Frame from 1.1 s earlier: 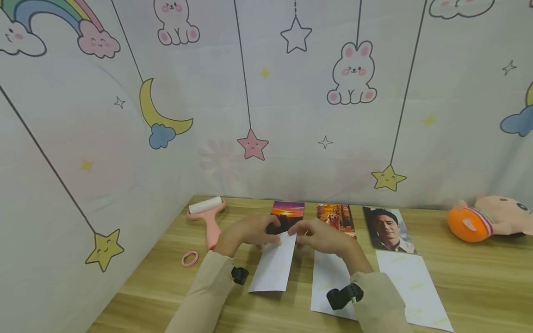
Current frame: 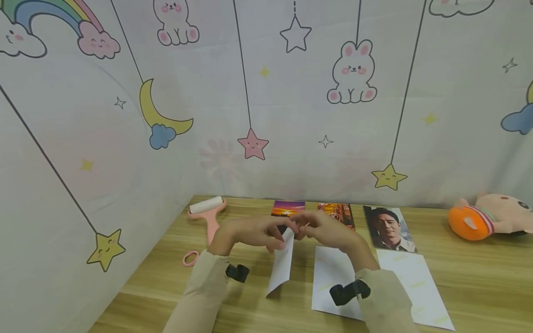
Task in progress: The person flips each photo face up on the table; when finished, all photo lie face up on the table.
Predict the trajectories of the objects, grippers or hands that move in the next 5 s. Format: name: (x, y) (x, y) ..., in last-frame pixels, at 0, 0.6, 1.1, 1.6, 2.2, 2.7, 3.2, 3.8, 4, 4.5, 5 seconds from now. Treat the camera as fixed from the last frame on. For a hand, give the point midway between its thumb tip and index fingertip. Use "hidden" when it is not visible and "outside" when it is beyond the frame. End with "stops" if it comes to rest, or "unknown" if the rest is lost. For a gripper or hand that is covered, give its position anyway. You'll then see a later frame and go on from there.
photo of a man with a coffee cup: (281, 264) (267, 266) (260, 264) (272, 271) (276, 272) (279, 269) (281, 267) (308, 265) stops
left hand: (287, 238) (274, 231) (259, 236) (257, 247) (259, 251) (258, 251) (261, 248) (284, 247) (291, 247) (315, 246) (322, 250)
right hand: (288, 225) (287, 224) (283, 239) (285, 247) (289, 248) (289, 246) (289, 241) (305, 238) (313, 238) (327, 239) (335, 235)

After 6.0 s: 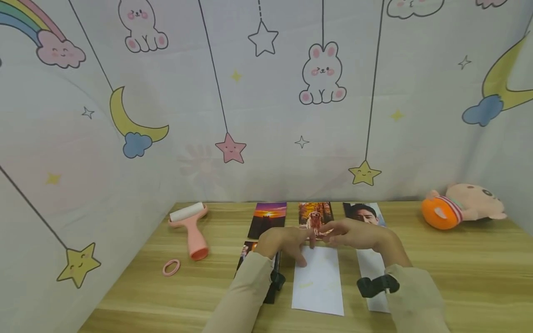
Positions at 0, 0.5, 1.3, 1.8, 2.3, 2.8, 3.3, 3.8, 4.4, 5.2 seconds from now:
photo of a motorcycle: (317, 278) (317, 278) (317, 278) (317, 278) (317, 277) (319, 274) (325, 265) (335, 261) (326, 271) (325, 282)
left hand: (304, 255) (306, 255) (310, 258) (315, 257) (315, 258) (319, 246) (316, 237) (319, 231) (312, 229) (300, 246)
right hand: (318, 236) (319, 235) (322, 232) (324, 233) (324, 233) (325, 232) (325, 230) (323, 227) (312, 237) (338, 238)

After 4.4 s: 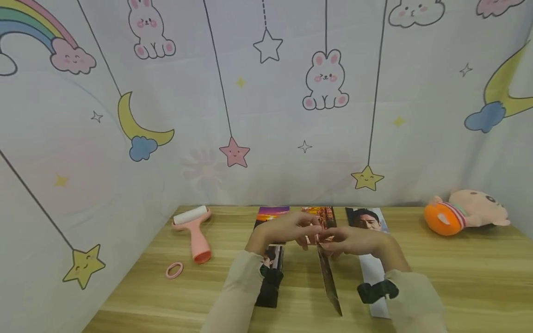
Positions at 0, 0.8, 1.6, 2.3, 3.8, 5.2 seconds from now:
photo of a motorcycle: (329, 275) (327, 285) stops
photo with a white back: (376, 279) (376, 279) (376, 279) (376, 279) (398, 290) (397, 280)
left hand: (315, 232) (302, 250) (369, 262) (371, 264) (375, 265) (383, 248)
right hand: (315, 241) (341, 242) (393, 257) (392, 266) (391, 254) (386, 244)

